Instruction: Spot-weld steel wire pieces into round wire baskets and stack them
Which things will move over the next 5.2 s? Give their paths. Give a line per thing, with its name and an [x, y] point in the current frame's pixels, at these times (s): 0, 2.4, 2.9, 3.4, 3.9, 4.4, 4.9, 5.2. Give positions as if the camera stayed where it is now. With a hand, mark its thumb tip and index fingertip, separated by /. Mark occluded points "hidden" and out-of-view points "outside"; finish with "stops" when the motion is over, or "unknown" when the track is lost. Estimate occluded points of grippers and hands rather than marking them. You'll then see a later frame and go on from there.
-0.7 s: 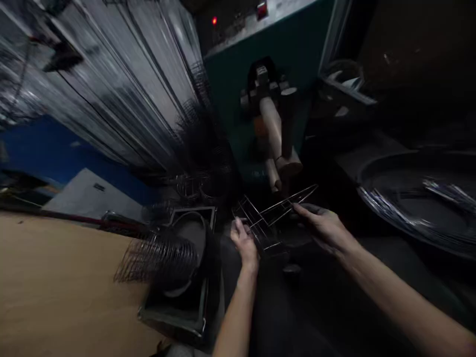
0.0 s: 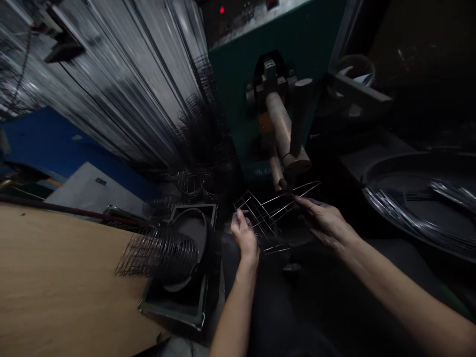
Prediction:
round wire basket: hidden [110, 296] [72, 303] [233, 253] [323, 278] [330, 277] [433, 298] [443, 297]
curved steel wire piece: hidden hidden hidden hidden hidden [452, 218] outside [456, 173]
left hand: [239, 209]/[246, 215] [142, 261]/[138, 256] [77, 260]/[81, 257] [195, 235]/[203, 235] [290, 280]/[275, 238] [290, 270]/[281, 248] unknown

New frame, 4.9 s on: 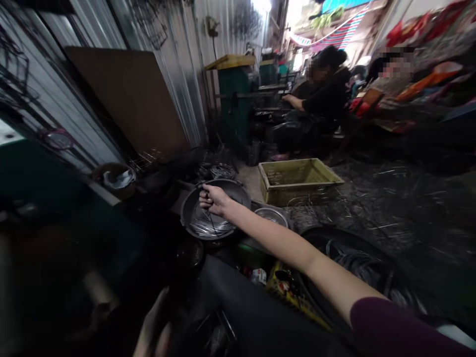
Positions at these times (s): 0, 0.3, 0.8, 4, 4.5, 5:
round wire basket: [208, 332] [196, 346] outside outside outside outside
curved steel wire piece: [209, 213] [152, 262] [151, 344] [179, 355] [169, 247] hidden
curved steel wire piece: hidden hidden hidden [215, 214] [199, 276] hidden
right hand: [197, 191]/[195, 201] [167, 270]/[168, 283] outside [218, 217]/[219, 217] [193, 265]/[201, 268] unknown

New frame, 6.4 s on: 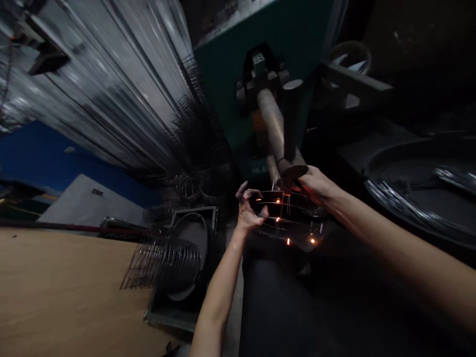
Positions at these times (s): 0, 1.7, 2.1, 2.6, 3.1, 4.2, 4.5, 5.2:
round wire basket: [286, 215] [352, 304] [344, 313] [333, 295] [321, 257] [294, 210] stops
curved steel wire piece: hidden [341, 228] [328, 235] [331, 233] [319, 202] hidden hidden hidden
left hand: [268, 208]/[249, 185] [379, 262]/[376, 259] [356, 261]/[351, 261] [329, 328]/[323, 296] [311, 265]/[294, 240] [290, 217]/[262, 187] [286, 213]/[263, 182] [279, 214]/[257, 190]
right hand: [279, 172]/[289, 174] [353, 226]/[339, 196] [329, 299]/[324, 295] [324, 283]/[330, 281] [310, 221]/[310, 216] [283, 179]/[293, 177] [281, 176]/[293, 177] [285, 171]/[294, 175]

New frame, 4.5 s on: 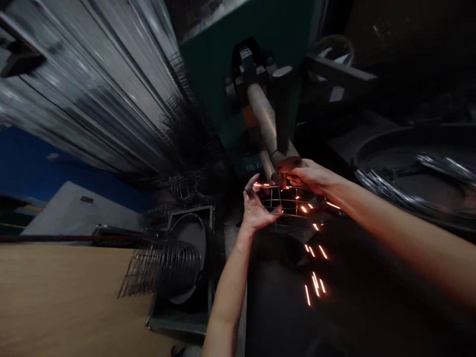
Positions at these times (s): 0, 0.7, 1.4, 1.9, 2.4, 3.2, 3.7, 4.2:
round wire basket: [290, 205] [290, 205] [282, 206] [287, 209] [340, 236] outside [344, 323] [343, 318]
curved steel wire piece: hidden hidden hidden [296, 178] [336, 206] [306, 221] [285, 190] [284, 185]
left hand: [282, 206]/[258, 177] [275, 207]/[252, 185] [267, 203]/[241, 182] [273, 216]/[257, 189] [309, 226]/[317, 232] [286, 231]/[296, 219] [270, 200]/[275, 193] [269, 193]/[271, 193]
right hand: [275, 169]/[287, 169] [278, 164]/[288, 168] [277, 170]/[281, 168] [291, 148]/[298, 151] unknown

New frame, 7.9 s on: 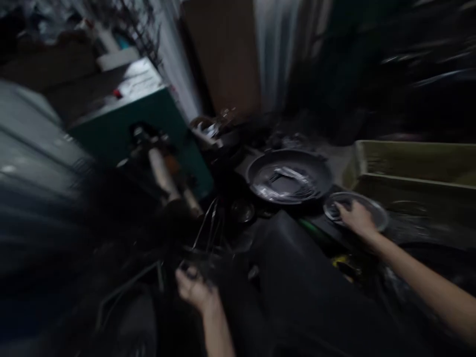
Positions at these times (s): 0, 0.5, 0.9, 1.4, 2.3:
round wire basket: [210, 253] [200, 258] [193, 252] [189, 251] [187, 253]
short steel wire piece: [338, 205] [219, 226] [206, 227] stops
left hand: [177, 270]/[187, 273] [172, 269]/[182, 267] [167, 267]/[179, 268] [161, 265]/[173, 264] [155, 260]/[166, 259]
right hand: [336, 205]/[338, 203] [215, 229]/[221, 230] [202, 230]/[210, 229] [200, 230]/[206, 228] [202, 227]/[205, 227]

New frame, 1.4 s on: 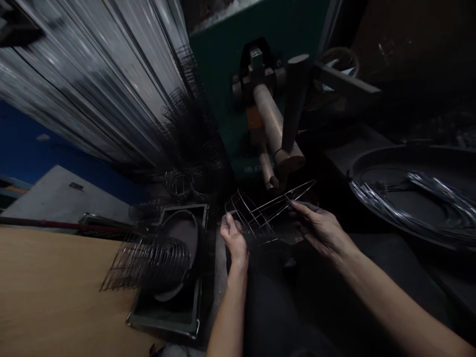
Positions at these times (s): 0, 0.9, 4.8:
round wire basket: [260, 215] [259, 216] [268, 227]
short steel wire piece: [288, 198] [292, 197] [302, 206]
left hand: [228, 212]/[234, 216] [226, 205]/[231, 209] [239, 224]/[245, 221]
right hand: [287, 201]/[292, 202] [290, 199]/[293, 200] [299, 206]/[304, 210]

